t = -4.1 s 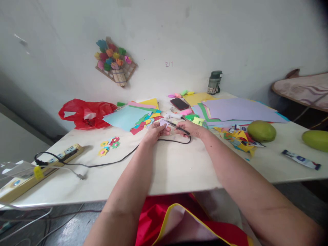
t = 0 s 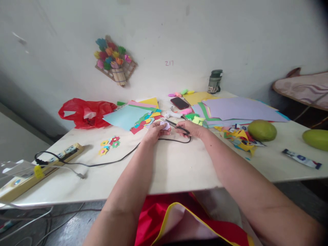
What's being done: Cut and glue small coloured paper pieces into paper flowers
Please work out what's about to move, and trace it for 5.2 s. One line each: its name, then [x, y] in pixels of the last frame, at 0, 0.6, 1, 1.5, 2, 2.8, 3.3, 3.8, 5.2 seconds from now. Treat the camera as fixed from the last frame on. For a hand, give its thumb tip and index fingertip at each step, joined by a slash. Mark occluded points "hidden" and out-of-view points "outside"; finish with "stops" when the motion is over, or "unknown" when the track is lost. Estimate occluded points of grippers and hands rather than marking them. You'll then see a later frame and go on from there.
black-handled scissors: [177, 126] [176, 126] [176, 126] [177, 126] [179, 118] [179, 118] [178, 123] stops
left hand: [168, 124]/[167, 125] [168, 124]/[168, 126] [168, 124]/[168, 125] [168, 125]/[166, 125] [173, 128]/[169, 128] [172, 126]/[167, 127] [169, 123]/[163, 125] stops
right hand: [174, 131]/[177, 131] [173, 131]/[176, 132] [174, 130]/[177, 131] [174, 129]/[178, 130] [173, 127]/[176, 120] [173, 124]/[176, 119] [176, 127]/[181, 129] [176, 130]/[181, 132] [176, 131]/[180, 132]

